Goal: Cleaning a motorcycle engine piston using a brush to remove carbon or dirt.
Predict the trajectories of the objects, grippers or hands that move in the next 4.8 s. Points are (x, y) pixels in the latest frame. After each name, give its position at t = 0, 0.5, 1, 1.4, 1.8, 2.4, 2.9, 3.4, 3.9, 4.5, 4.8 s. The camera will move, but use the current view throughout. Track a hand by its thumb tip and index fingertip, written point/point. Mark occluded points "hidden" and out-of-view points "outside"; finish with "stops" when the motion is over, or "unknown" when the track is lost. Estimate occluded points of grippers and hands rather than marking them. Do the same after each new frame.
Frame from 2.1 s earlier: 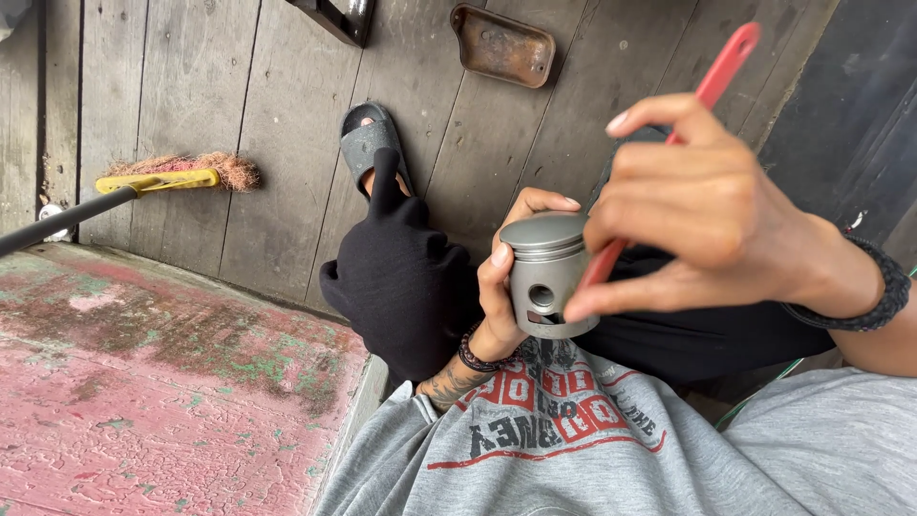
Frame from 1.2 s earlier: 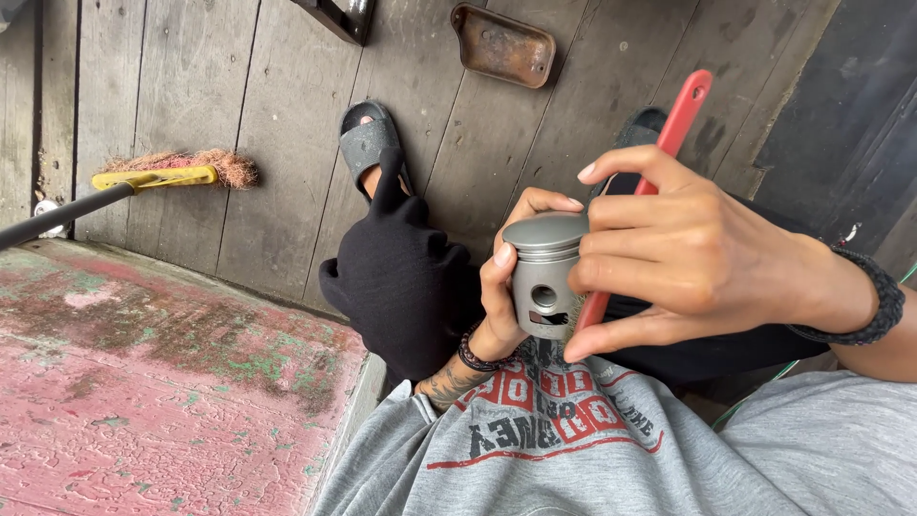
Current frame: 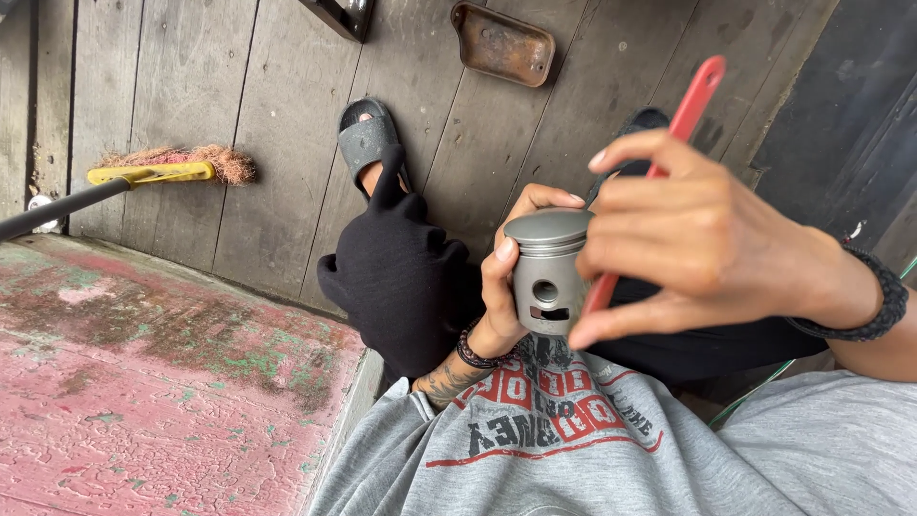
silver metal piston: (552, 272) (552, 268) (576, 289) (579, 323) (556, 351) (499, 271) (458, 240) (460, 219) (472, 219) (512, 255) (488, 209)
red-handled wire brush: (648, 195) (645, 203) (709, 235) (785, 378) outside (758, 469) (663, 236) (634, 218) (631, 209) (658, 262) (707, 276)
left hand: (509, 247)/(574, 206) (510, 242)/(574, 202) (530, 252)/(604, 226) (530, 278)/(624, 262) (501, 305)/(602, 283) (424, 227)/(536, 223) (403, 242)/(441, 182) (388, 224)/(445, 161) (430, 247)/(447, 181) (469, 255)/(504, 201) (461, 233)/(472, 184)
right hand: (569, 326)/(606, 270) (575, 328)/(612, 272) (588, 343)/(642, 301) (659, 371)/(664, 338) outside (635, 496)/(588, 467) (641, 290)/(573, 244) (664, 236)/(566, 212) (685, 237)/(592, 192) (656, 313)/(650, 267) (767, 366)/(741, 316)

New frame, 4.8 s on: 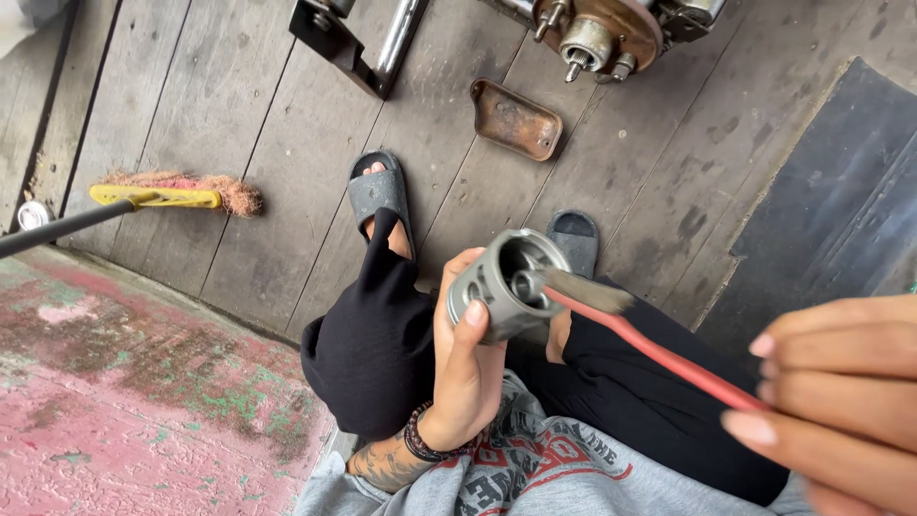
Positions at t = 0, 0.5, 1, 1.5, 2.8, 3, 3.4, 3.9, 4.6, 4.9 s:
silver metal piston: (507, 285) (509, 279) (513, 283) (514, 284) (519, 286) (516, 285) (512, 289) (515, 297) (491, 308) (505, 316)
red-handled wire brush: (709, 381) (688, 427) (696, 479) (688, 469) (654, 454) (613, 437) (599, 423) (719, 342) (616, 281) (631, 282)
left hand: (482, 310)/(492, 256) (478, 301)/(488, 246) (477, 303)/(493, 246) (476, 304)/(494, 249) (479, 308)/(501, 249) (477, 309)/(500, 251) (469, 311)/(495, 251) (493, 336)/(488, 247) (448, 321)/(460, 239) (458, 332)/(483, 244)
right hand: (761, 479)/(739, 425) (613, 419)/(620, 392) (622, 419)/(616, 443) (648, 423)/(600, 450) (612, 427)/(586, 463) (561, 426)/(526, 434) (571, 445)/(593, 436) (823, 340)/(807, 318) (657, 286)/(611, 270) (634, 301)/(631, 288)

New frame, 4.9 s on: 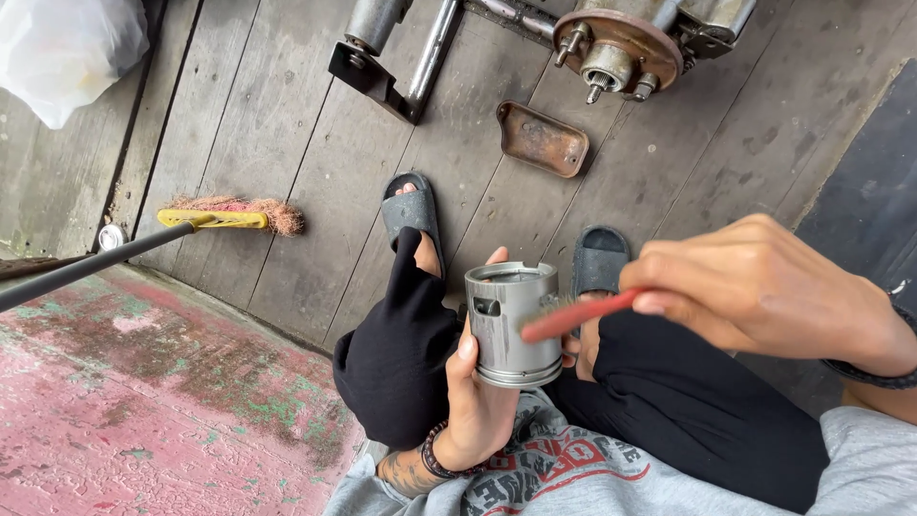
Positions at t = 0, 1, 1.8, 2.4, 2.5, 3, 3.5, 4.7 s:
red-handled wire brush: (639, 294) (641, 302) (632, 350) (639, 291) (632, 339) (645, 290) (638, 348) (643, 273)
left hand: (467, 339)/(496, 257) (467, 339)/(497, 257) (472, 341)/(502, 256) (492, 345)/(506, 256) (493, 347)/(503, 256) (484, 345)/(502, 255) stops
right hand: (641, 312)/(639, 299) (648, 307)/(615, 286) (626, 360)/(634, 344) (624, 321)/(610, 302) (621, 358)/(597, 341) (628, 330)/(599, 307) (631, 367)/(612, 355) (618, 303)/(591, 288)

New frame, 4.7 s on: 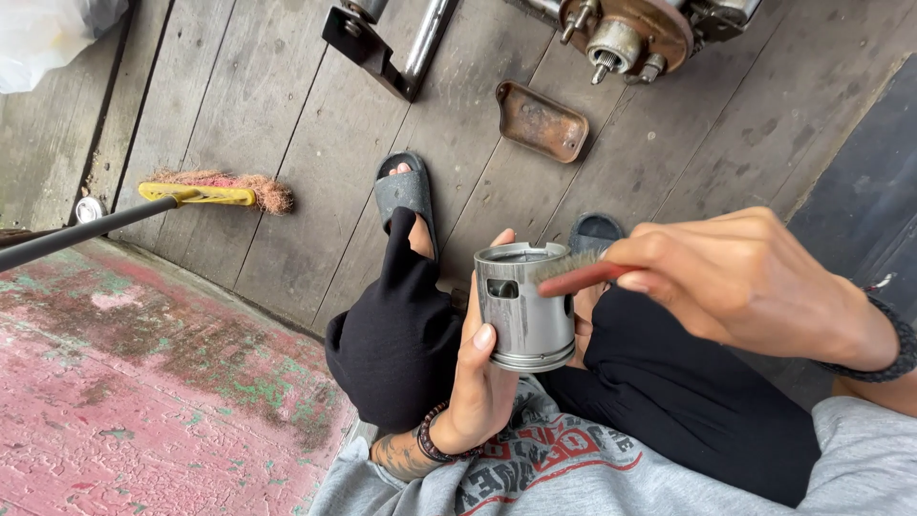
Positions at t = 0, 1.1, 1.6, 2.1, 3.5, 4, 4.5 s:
silver metal piston: (526, 307) (591, 296) (569, 321) (560, 326) (549, 303) (553, 300) (554, 320)
red-handled wire brush: (653, 262) (725, 200) (675, 248) (636, 235) (679, 199) (667, 242) (676, 264)
left hand: (489, 329)/(506, 233) (576, 316)/(583, 223) (534, 328)/(552, 236) (515, 321)/(553, 251) (513, 313)/(525, 233) (522, 319)/(526, 235) (515, 323)/(535, 241)
right hand: (625, 292)/(599, 276) (647, 203)/(709, 220) (605, 275)/(628, 295) (564, 281)/(585, 295) (584, 300)/(635, 242) (611, 303)/(626, 265) (617, 295)/(634, 268)

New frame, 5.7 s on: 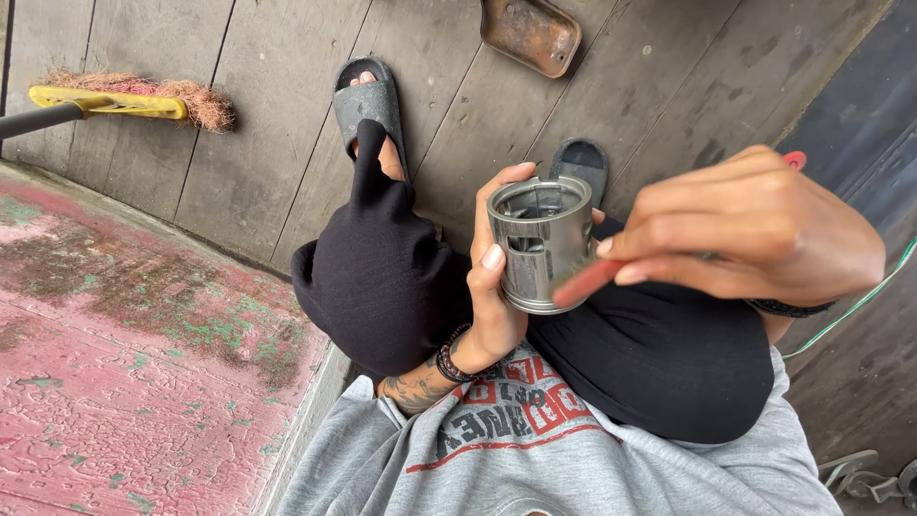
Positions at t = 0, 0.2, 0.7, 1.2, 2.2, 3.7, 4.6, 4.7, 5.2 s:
red-handled wire brush: (678, 229) (687, 218) (684, 219) (685, 221) (690, 218) (723, 188) (663, 230) (689, 198) (712, 171)
left hand: (502, 251)/(527, 164) (500, 249)/(530, 165) (500, 251)/(528, 166) (501, 250)/(530, 166) (509, 244)/(547, 163) (525, 272)/(539, 177) (505, 272)/(531, 178) (504, 271)/(531, 178) (509, 274)/(545, 180)
right hand: (633, 271)/(624, 247) (636, 260)/(628, 234) (632, 264)/(626, 239) (634, 266)/(629, 239) (643, 255)/(644, 222) (636, 272)/(662, 230) (585, 318)/(609, 269) (601, 291)/(623, 242) (621, 256)/(652, 220)

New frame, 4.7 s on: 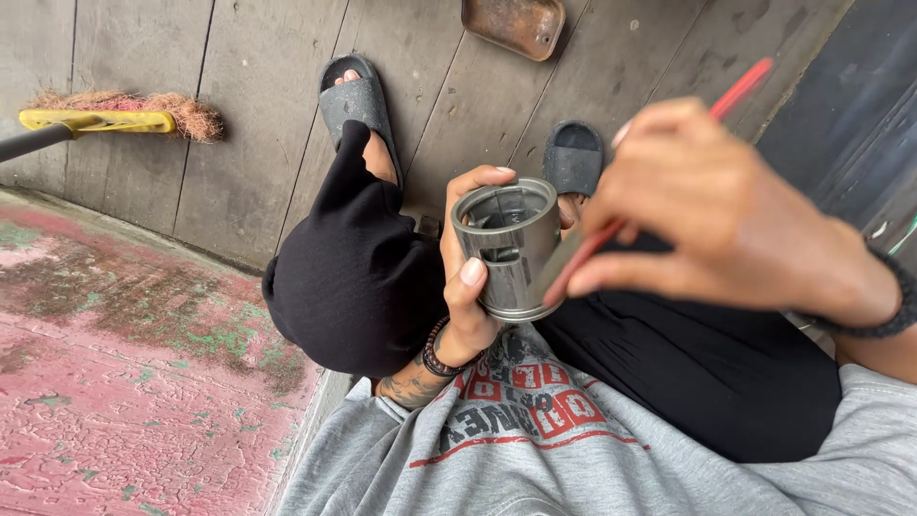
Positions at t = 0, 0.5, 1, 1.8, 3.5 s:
silver metal piston: (510, 249) (517, 253) (508, 254) (530, 263) (538, 273)
red-handled wire brush: (658, 182) (679, 153) (633, 200) (656, 230) hidden
left hand: (479, 269)/(504, 174) (484, 271)/(518, 175) (471, 275)/(508, 181) (493, 285)/(534, 186) (505, 290)/(539, 194)
right hand: (579, 282)/(596, 232) (596, 245)/(623, 207) (568, 287)/(591, 243) (570, 329)/(604, 280) unknown

